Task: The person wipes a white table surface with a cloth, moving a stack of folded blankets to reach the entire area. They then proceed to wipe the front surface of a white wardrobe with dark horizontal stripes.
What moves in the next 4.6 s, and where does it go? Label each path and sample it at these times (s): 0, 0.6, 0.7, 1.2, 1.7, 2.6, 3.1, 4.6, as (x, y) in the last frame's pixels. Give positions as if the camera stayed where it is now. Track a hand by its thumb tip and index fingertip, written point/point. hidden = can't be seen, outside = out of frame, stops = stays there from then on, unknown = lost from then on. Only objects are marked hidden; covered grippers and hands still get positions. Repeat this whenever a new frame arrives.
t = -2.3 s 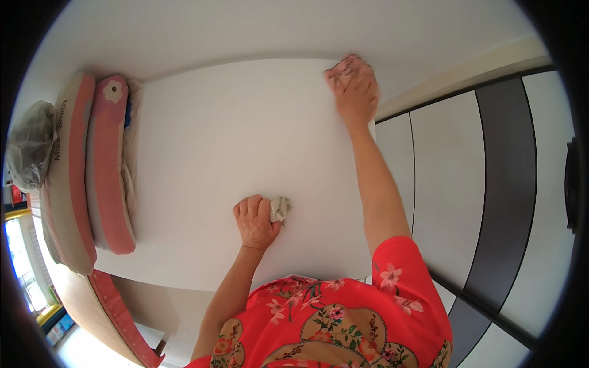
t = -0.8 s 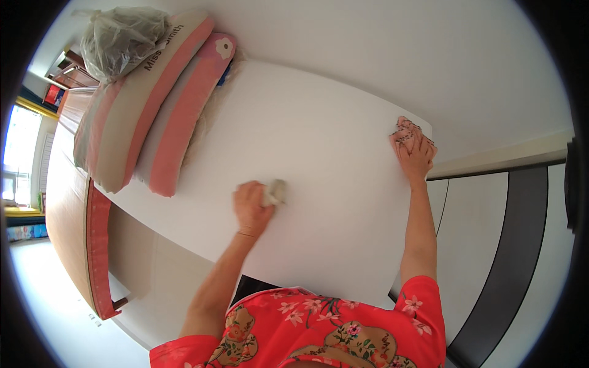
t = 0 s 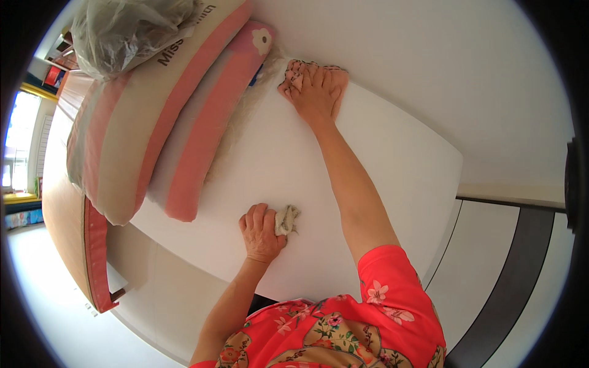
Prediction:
pink cloth with dark trim: (313, 85) (410, 164) (438, 178) (362, 108) (283, 148) (320, 115) (275, 152) (267, 164)
crumpled off-white rag: (286, 220) (283, 213) (284, 214) (290, 215) (291, 214) (293, 214) (291, 212) (258, 244)
left hand: (278, 229)/(274, 212) (275, 225)/(271, 207) (277, 223)/(273, 206) (282, 226)/(276, 208) (284, 224)/(278, 207) (286, 224)/(279, 207) (285, 222)/(279, 205) (256, 248)/(249, 243)
right hand: (291, 88)/(307, 67) (394, 168)/(400, 150) (427, 179)/(434, 164) (342, 109)/(357, 93) (271, 165)/(267, 141) (305, 126)/(313, 102) (265, 168)/(264, 139) (255, 188)/(246, 165)

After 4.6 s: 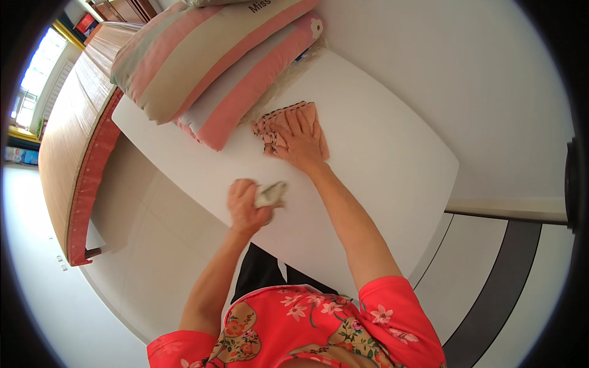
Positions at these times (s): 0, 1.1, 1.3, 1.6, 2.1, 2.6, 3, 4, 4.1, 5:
pink cloth with dark trim: (291, 130) (275, 172) (300, 124) (352, 90) (441, 190) (353, 117) (349, 114) (350, 113) (348, 114) (335, 88)
crumpled off-white rag: (271, 194) (244, 209) stops
left hand: (267, 198)/(263, 191) (245, 210)/(235, 208) stops
right hand: (275, 149)/(272, 127) (264, 195)/(259, 172) (281, 147)/(285, 119) (342, 102)/(341, 89) (432, 179)/(443, 181) (336, 116)/(334, 100) (335, 116)/(332, 94) (335, 114)/(334, 97) (334, 116)/(333, 96) (314, 89)/(322, 75)

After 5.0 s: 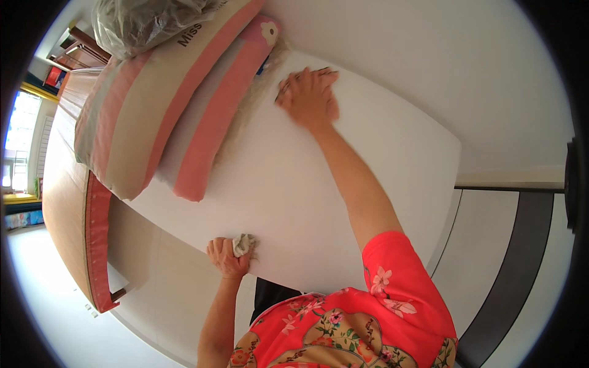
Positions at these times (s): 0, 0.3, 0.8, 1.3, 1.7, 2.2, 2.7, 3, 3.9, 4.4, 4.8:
pink cloth with dark trim: (308, 92) (303, 171) (315, 91) (319, 165) (323, 84) (236, 197) (376, 138) (393, 154) (420, 252) (285, 254) (403, 289)
crumpled off-white rag: (244, 245) (243, 244) (244, 245) (244, 244) (248, 244) (242, 248) (237, 240) (237, 239) (239, 231) (221, 224) (226, 226)
left hand: (248, 243)/(235, 245) (246, 242)/(234, 244) (248, 244)/(236, 246) (248, 243)/(235, 247) (249, 245)/(238, 245) (246, 243)/(235, 240) (237, 241)/(230, 242) (234, 241)/(230, 241) (234, 231)/(229, 228) (213, 221)/(220, 212) (218, 222)/(221, 213)
right hand: (286, 99)/(291, 80) (285, 182)/(279, 163) (299, 95)/(299, 79) (309, 166)/(307, 162) (295, 85)/(309, 76) (211, 214)/(210, 200) (369, 144)/(372, 135) (408, 154)/(407, 153) (427, 251)/(429, 234) (274, 259)/(278, 252) (393, 290)/(406, 286)

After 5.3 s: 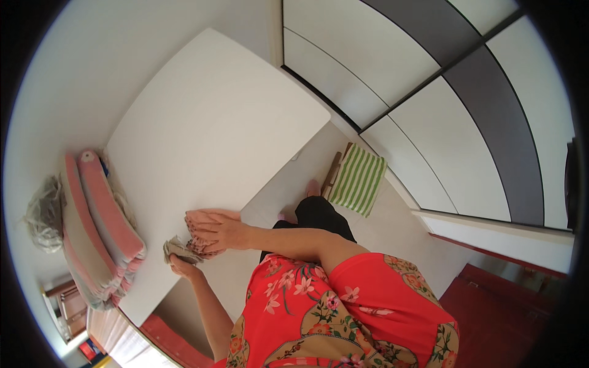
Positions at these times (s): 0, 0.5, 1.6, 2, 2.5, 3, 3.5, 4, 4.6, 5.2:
pink cloth with dark trim: (211, 231) (301, 125) (401, 187) (385, 213) (381, 220) (379, 205) (373, 214) (373, 209) (387, 180) hidden
crumpled off-white rag: (179, 251) (185, 240) (271, 140) (273, 139) (274, 139) (278, 140) (274, 139) (276, 138) (278, 138) (274, 147)
left hand: (170, 253)/(172, 246) (175, 238)/(174, 236) (264, 140)/(260, 137) (269, 139)/(262, 136) (268, 140)/(262, 138) (270, 140)/(264, 139) (267, 138)/(261, 137) (270, 139)/(264, 139) (273, 140)/(265, 139) (272, 151)/(265, 148)
right hand: (218, 243)/(209, 244) (315, 137)/(302, 134) (422, 189)/(416, 179) (404, 216)/(399, 206) (398, 222)/(392, 214) (391, 205)/(387, 200) (386, 214)/(384, 210) (385, 210)/(382, 206) (406, 182)/(400, 176) unknown

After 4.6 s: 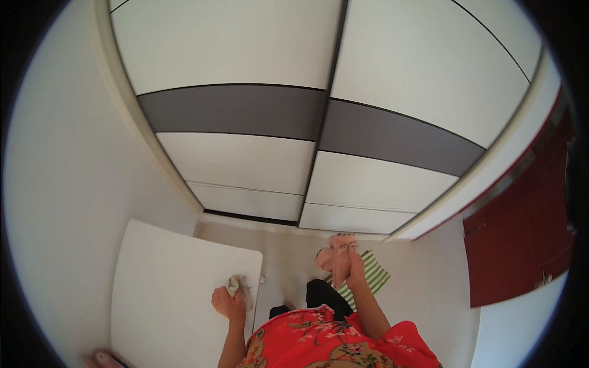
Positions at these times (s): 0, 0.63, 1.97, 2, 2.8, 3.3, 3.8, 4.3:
pink cloth with dark trim: (338, 258) (410, 67) (323, 25) (326, 25) (320, 19) outside outside outside
crumpled off-white rag: (238, 286) (240, 294) (140, 84) (139, 79) (117, 77) (111, 86) (119, 80) (126, 76)
left hand: (235, 289)/(229, 292) (240, 297)/(234, 299) (133, 79)/(127, 76) (134, 75)/(128, 71) (119, 76)/(101, 76) (111, 80)/(96, 84) (118, 84)/(100, 78) (124, 78)/(108, 73)
right hand: (353, 248)/(345, 246) (397, 66)/(399, 50) (332, 40)/(325, 27) (336, 40)/(329, 26) (316, 41)/(316, 21) outside outside outside

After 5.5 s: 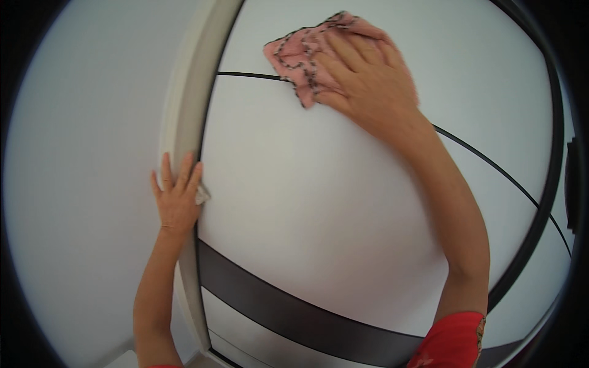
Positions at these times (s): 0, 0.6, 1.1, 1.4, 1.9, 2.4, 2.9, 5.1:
pink cloth with dark trim: (333, 60) (530, 179) (394, 2) (267, 31) (252, 95) (492, 173) (454, 298) (395, 338)
crumpled off-white rag: (202, 194) (198, 195) (199, 195) (199, 194) (194, 194) (179, 188) (181, 187) hidden
left hand: (190, 186)/(196, 165) (184, 186)/(194, 162) (186, 185)/(193, 163) (184, 185)/(192, 163) (182, 189)/(191, 162) (163, 183)/(178, 157) (164, 180)/(182, 156) unknown
right hand: (326, 88)/(325, 61) (514, 190)/(535, 167) (380, 20)/outside (239, 40)/(253, 11) (240, 119)/(239, 91) (466, 202)/(494, 175) (424, 307)/(442, 292) (385, 345)/(391, 342)

